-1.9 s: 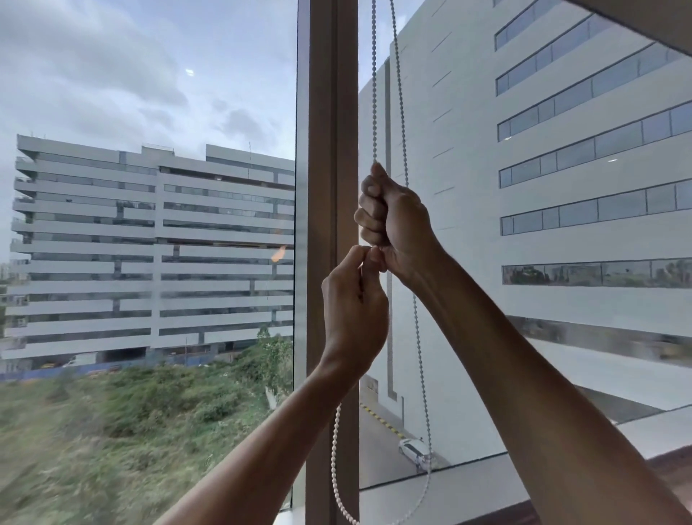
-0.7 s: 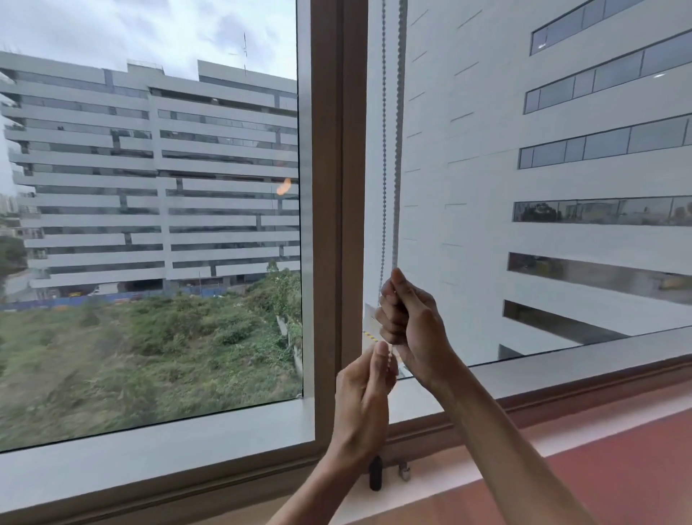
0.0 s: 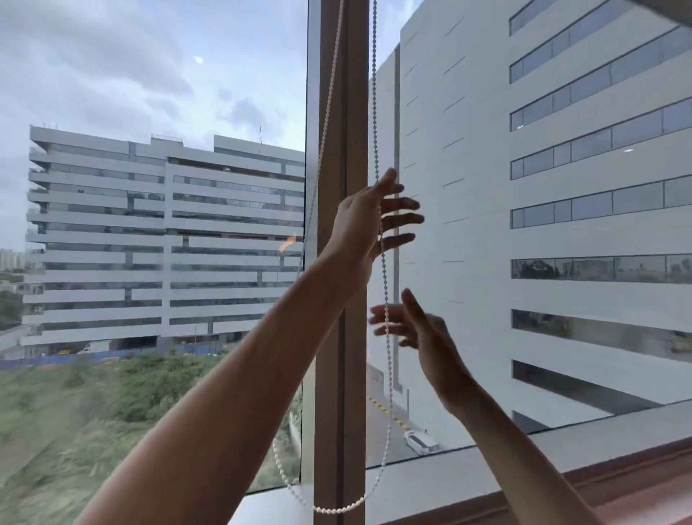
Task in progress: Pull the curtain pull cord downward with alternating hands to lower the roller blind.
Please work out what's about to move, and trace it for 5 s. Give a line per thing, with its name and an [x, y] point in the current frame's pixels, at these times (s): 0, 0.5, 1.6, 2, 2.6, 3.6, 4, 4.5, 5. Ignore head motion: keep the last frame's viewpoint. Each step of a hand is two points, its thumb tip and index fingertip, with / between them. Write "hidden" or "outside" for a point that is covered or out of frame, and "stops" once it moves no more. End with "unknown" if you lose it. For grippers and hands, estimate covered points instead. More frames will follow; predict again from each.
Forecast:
white beaded pull cord: [384, 260] [393, 174] [393, 250] [390, 290] [399, 323] [385, 183] [383, 170] [385, 222] [396, 258]
left hand: [392, 172]/[407, 190] [388, 142]/[409, 163] [386, 268]/[389, 298] [381, 373]/[386, 402] [374, 406]/[397, 448] [382, 168]/[407, 183] [380, 174]/[392, 205] [376, 237]/[385, 266] [391, 350]/[399, 383]
right hand: [409, 284]/[370, 309] [416, 69]/[381, 97] [394, 193]/[395, 222] [391, 297]/[394, 330] [400, 335]/[402, 370] [422, 171]/[394, 188] [381, 87]/[361, 105] [383, 151]/[388, 178] [393, 265]/[400, 300]

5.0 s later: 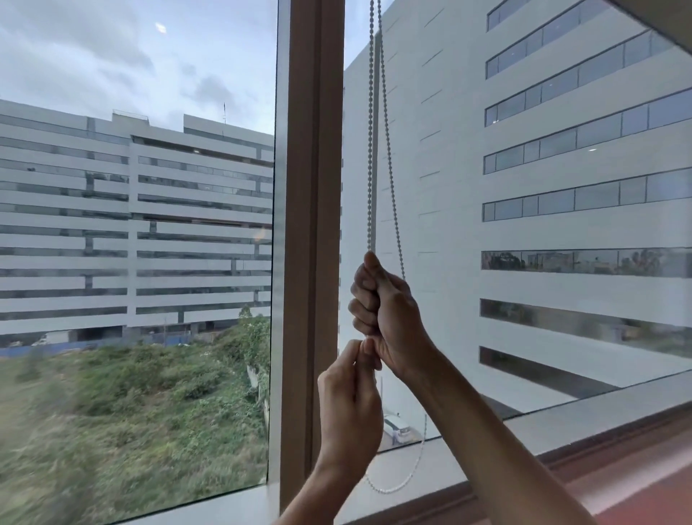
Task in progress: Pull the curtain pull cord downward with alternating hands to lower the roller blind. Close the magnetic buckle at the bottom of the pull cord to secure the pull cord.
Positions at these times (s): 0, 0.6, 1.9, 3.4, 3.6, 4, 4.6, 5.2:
white beaded pull cord: [370, 249] [374, 323] [341, 128] [365, 281] [362, 278] [364, 272] [342, 133] [339, 66]
left hand: [364, 348]/[371, 384] [372, 429]/[383, 462] [338, 117]/[360, 136] [359, 370]/[363, 409] [359, 374]/[364, 413] [336, 248]/[347, 260] [347, 87]/[361, 106] [348, 75]/[361, 116]
right hand: [367, 257]/[373, 295] [370, 333]/[372, 376] [357, 48]/[325, 66] [363, 286]/[363, 319] [364, 285]/[363, 317] [359, 281]/[345, 314] [376, 98]/[348, 122] [339, 17]/[318, 20]

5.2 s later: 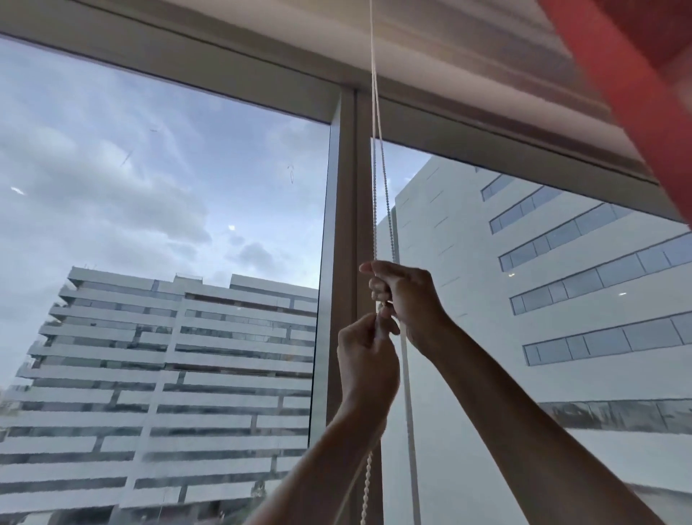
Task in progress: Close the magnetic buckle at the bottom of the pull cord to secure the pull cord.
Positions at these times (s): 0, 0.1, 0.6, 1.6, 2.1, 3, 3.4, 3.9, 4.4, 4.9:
white beaded pull cord: [377, 303] [384, 301] [385, 248] [368, 352] [358, 469] outside outside outside outside outside
left hand: [385, 309]/[398, 343] [390, 311]/[404, 345] [394, 255]/[406, 273] [366, 370]/[378, 396] [362, 506]/outside outside outside outside outside outside
right hand: [375, 269]/[361, 275] [378, 272]/[365, 277] [384, 214]/[372, 229] [367, 332]/[354, 337] [357, 445]/[342, 465] outside outside outside outside outside

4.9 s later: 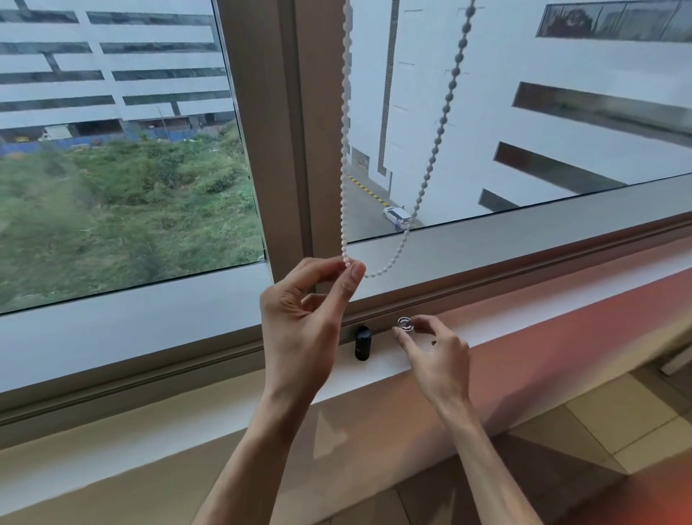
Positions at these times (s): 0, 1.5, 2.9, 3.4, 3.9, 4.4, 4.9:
white beaded pull cord: [344, 195] [226, 233] [268, 145] [206, 176] [215, 178] [189, 173] [187, 160]
small silver buckle cap: [405, 325] [319, 301] [330, 277] [337, 284] [341, 276] [312, 266] [317, 267]
left hand: [357, 270]/[360, 269] [306, 301]/[323, 284] [334, 292]/[321, 247] [330, 294]/[347, 252] [323, 288]/[338, 266] [301, 280]/[307, 257] [310, 276]/[315, 254]
right hand: [396, 330]/[408, 320] [342, 287]/[325, 287] [333, 298]/[327, 249] [344, 314]/[327, 255] [340, 304]/[338, 244] [362, 343]/[381, 320] [358, 339]/[368, 326]

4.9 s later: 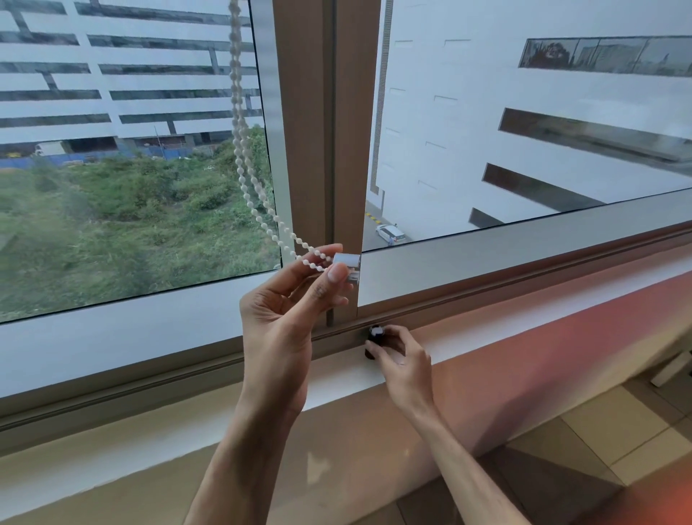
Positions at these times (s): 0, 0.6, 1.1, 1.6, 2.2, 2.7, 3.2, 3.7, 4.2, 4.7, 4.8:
white beaded pull cord: [248, 179] [221, 148] [236, 153] [222, 167] [236, 169] [239, 167] [244, 162] [215, 160] [233, 162] [260, 164] [269, 165]
black cylindrical buckle body: [374, 342] [390, 274] [383, 281] [381, 294] [376, 295] [360, 293] [352, 298] [357, 298] [366, 300] [373, 300] [372, 300]
small silver buckle cap: [347, 266] [348, 258] [346, 262] [342, 266] [342, 271] [337, 271] [332, 272] [332, 270] [337, 269] stops
left hand: [343, 273]/[345, 256] [341, 263]/[346, 253] [341, 269]/[344, 267] [343, 263]/[351, 265] [345, 260]/[353, 270] [338, 266]/[349, 275] [329, 265]/[344, 272] [319, 255]/[335, 267] [330, 261]/[343, 275] [336, 261]/[349, 263] [338, 266]/[349, 269]
right hand: [367, 342]/[376, 329] [390, 284]/[389, 258] [392, 284]/[390, 261] [386, 300]/[386, 265] [384, 298]/[384, 262] [379, 299]/[379, 263] [371, 299]/[367, 261] [378, 294]/[378, 254] [378, 292]/[373, 260] [383, 285]/[375, 265] [383, 282]/[375, 269]

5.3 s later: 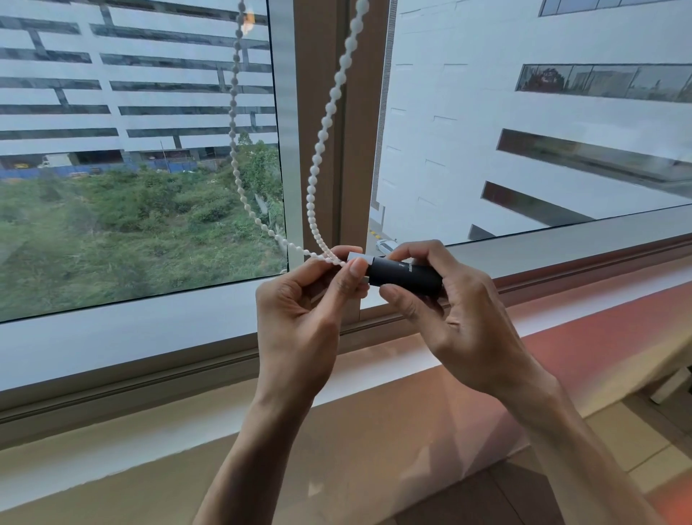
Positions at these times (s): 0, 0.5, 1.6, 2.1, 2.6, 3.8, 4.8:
white beaded pull cord: [314, 173] [328, 172] [342, 169] [358, 171] [345, 170] [380, 173] [401, 195]
black cylindrical buckle body: [405, 277] [407, 281] [414, 276] [416, 277] [415, 275] [416, 282] [375, 321]
small silver buckle cap: [360, 265] [362, 269] [368, 263] [369, 264] [368, 265] [371, 272] [381, 305]
left hand: [356, 264]/[368, 267] [358, 268]/[369, 279] [366, 264]/[376, 280] [370, 267]/[377, 281] [368, 266]/[375, 284] [370, 279]/[378, 279] [388, 325]/[385, 306]
right hand: [385, 290]/[389, 269] [391, 281]/[384, 276] [401, 275]/[391, 276] [402, 285]/[401, 279] [398, 287]/[393, 263] [401, 288]/[388, 279] [379, 342]/[379, 313]

